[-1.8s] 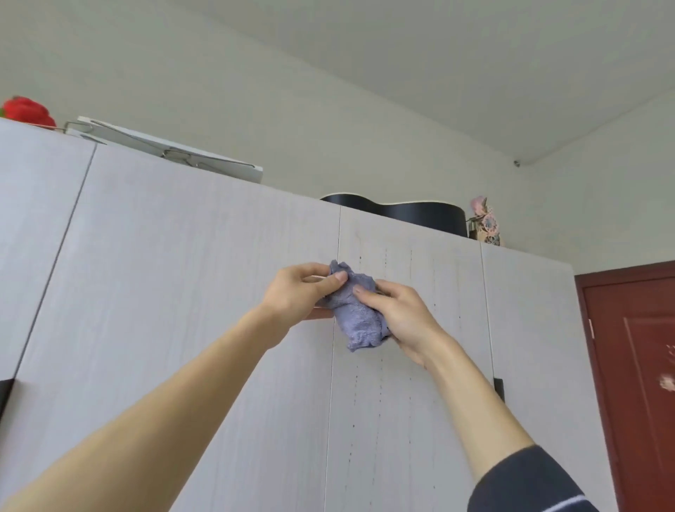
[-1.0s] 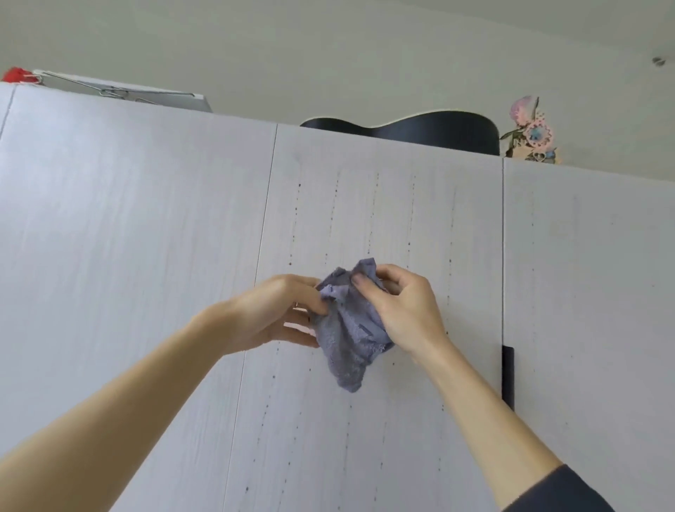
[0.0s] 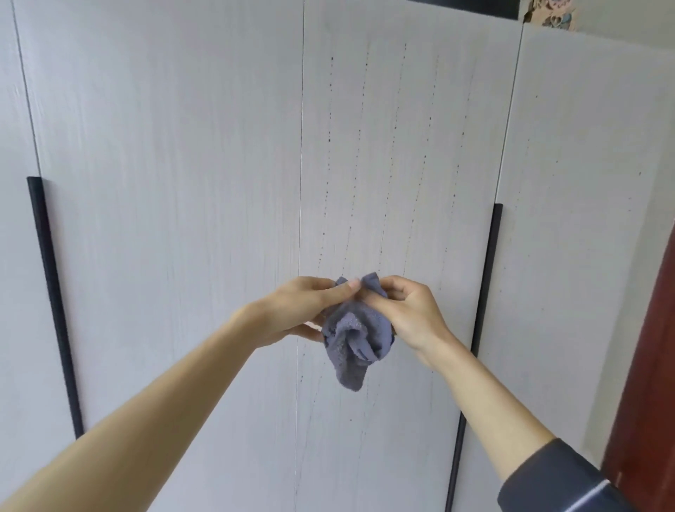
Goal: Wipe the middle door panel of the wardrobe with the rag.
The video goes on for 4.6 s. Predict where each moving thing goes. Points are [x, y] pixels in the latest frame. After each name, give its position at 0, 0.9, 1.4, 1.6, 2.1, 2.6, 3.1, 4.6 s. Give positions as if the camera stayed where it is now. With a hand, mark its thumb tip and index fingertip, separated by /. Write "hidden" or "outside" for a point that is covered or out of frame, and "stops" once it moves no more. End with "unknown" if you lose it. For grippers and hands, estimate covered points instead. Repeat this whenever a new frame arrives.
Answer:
purple-gray rag: [356, 331] outside outside outside [372, 442] [423, 136] [386, 63] [289, 85]
left hand: [360, 289]/[355, 311] outside outside outside [358, 438]/[346, 442] [414, 146]/[413, 126] [354, 60]/[345, 30] [258, 140]/[248, 105]
right hand: [357, 291]/[361, 292] outside outside outside [383, 424]/[388, 431] [442, 136]/[435, 138] [390, 59]/[396, 58] [296, 93]/[281, 79]

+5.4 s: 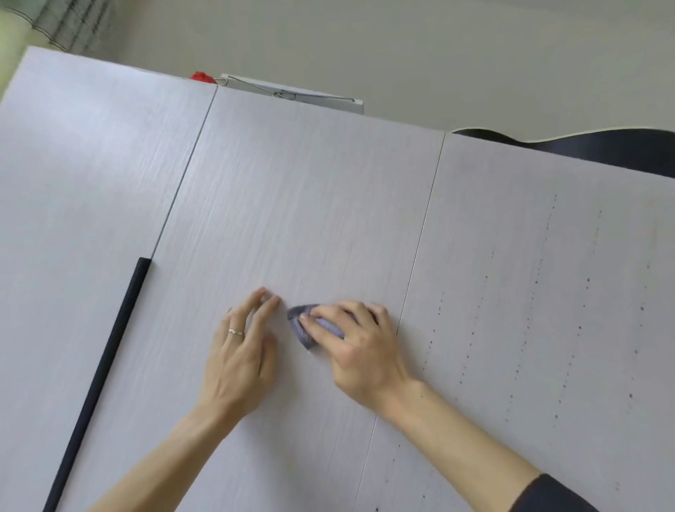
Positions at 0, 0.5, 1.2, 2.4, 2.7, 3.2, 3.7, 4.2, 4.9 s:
purple-gray rag: [313, 325] [287, 306] [558, 189] [478, 187] [490, 174] [441, 168] [659, 201] [671, 230] [566, 313]
left hand: [263, 335]/[272, 302] [234, 358]/[248, 321] [445, 236]/[455, 198] [464, 241]/[465, 196] [448, 236]/[461, 195] [438, 243]/[444, 209] [445, 239]/[457, 197] [447, 239]/[458, 195] [447, 246]/[453, 204]
right hand: [339, 331]/[312, 310] [306, 313]/[286, 294] [565, 219]/[562, 186] [513, 216]/[483, 170] [507, 213]/[494, 168] [458, 199]/[447, 151] [654, 245]/outside [674, 279]/outside [584, 331]/[559, 297]

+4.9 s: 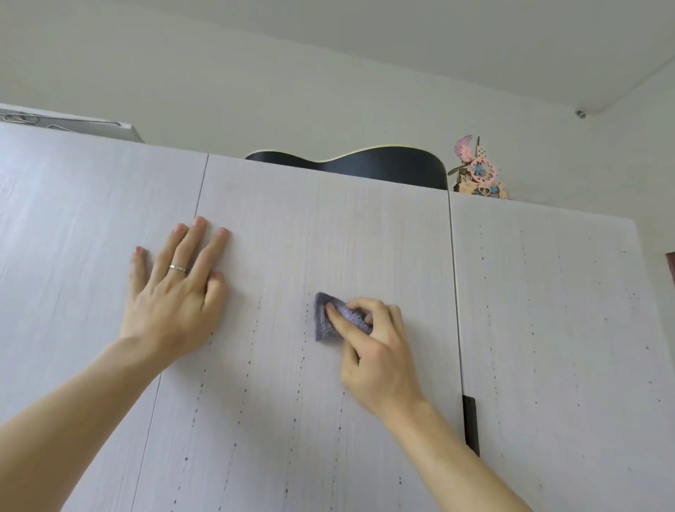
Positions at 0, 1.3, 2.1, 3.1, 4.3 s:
purple-gray rag: [339, 318] [224, 307] [281, 289] [378, 313] [393, 444]
left hand: [209, 271]/[218, 226] [175, 360]/[180, 306] [158, 356]/[167, 307] [161, 361]/[169, 310] [160, 376]/[174, 330]
right hand: [355, 332]/[330, 303] [238, 319]/[230, 306] [287, 309]/[289, 292] [394, 335]/[384, 311] [397, 463]/[383, 431]

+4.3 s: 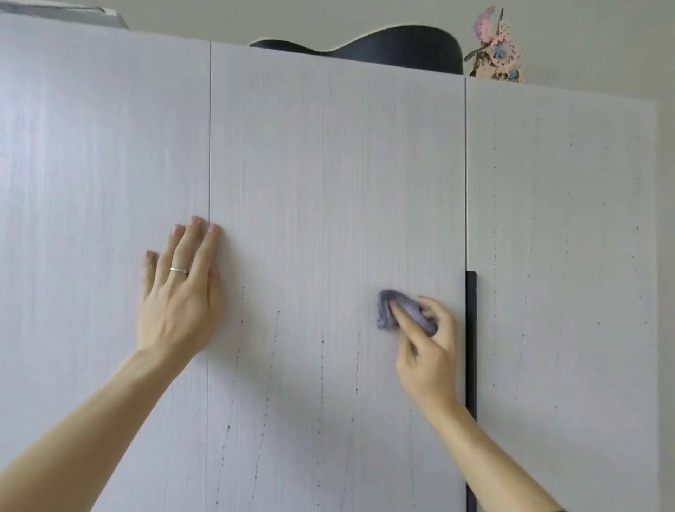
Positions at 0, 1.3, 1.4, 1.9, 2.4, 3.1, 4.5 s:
purple-gray rag: [403, 312] [271, 309] [245, 386] [237, 337] [223, 258] [136, 324] [235, 441]
left hand: [204, 266]/[207, 228] [185, 345]/[185, 305] [183, 344]/[185, 306] [179, 353]/[179, 311] [165, 368]/[161, 324] [59, 430]/[65, 389] [177, 431]/[191, 389]
right hand: [406, 325]/[395, 304] [281, 320]/[262, 301] [264, 377]/[240, 370] [251, 340]/[228, 325] [235, 274]/[214, 250] [156, 334]/[127, 314] [253, 439]/[227, 431]

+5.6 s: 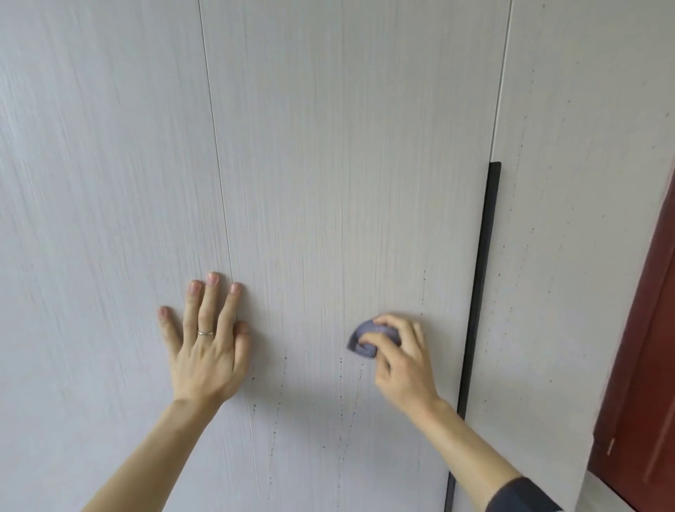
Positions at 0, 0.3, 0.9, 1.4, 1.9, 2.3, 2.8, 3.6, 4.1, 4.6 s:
purple-gray rag: [371, 338] [405, 224] [421, 300] [447, 325] [431, 259] [385, 350] [336, 392] [287, 303] [269, 403] [291, 438]
left hand: [235, 325]/[227, 282] [234, 323]/[227, 281] [236, 325]/[224, 282] [237, 323]/[226, 280] [237, 327]/[227, 282] [239, 351]/[236, 309] [220, 405]/[222, 355] [212, 447]/[209, 391] [210, 445]/[207, 392] [224, 441]/[208, 392]
right hand: [389, 346]/[367, 336] [423, 232]/[401, 221] [436, 311]/[416, 304] [462, 337]/[442, 327] [439, 273]/[430, 256] [399, 358]/[381, 346] [354, 390]/[331, 386] [306, 309]/[282, 296] [289, 397]/[265, 395] [307, 434]/[290, 434]

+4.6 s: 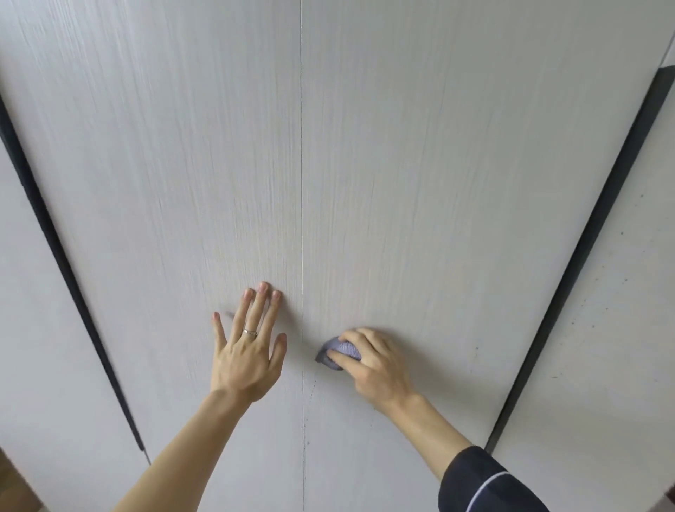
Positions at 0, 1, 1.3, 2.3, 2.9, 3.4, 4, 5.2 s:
purple-gray rag: [336, 353] [407, 301] [380, 363] [447, 375] [350, 382] [320, 380] [317, 370] [477, 415]
left hand: [278, 336]/[270, 293] [296, 328]/[276, 295] [297, 341]/[277, 303] [292, 383]/[289, 359] [279, 420]/[280, 387] [281, 408]/[276, 385] [277, 406]/[275, 381] [286, 404]/[284, 382]
right hand: [351, 353]/[336, 348] [416, 312]/[400, 297] [391, 376]/[371, 363] [442, 382]/[447, 370] [360, 391]/[347, 380] [328, 385]/[315, 376] [331, 378]/[311, 365] [484, 431]/[481, 416]

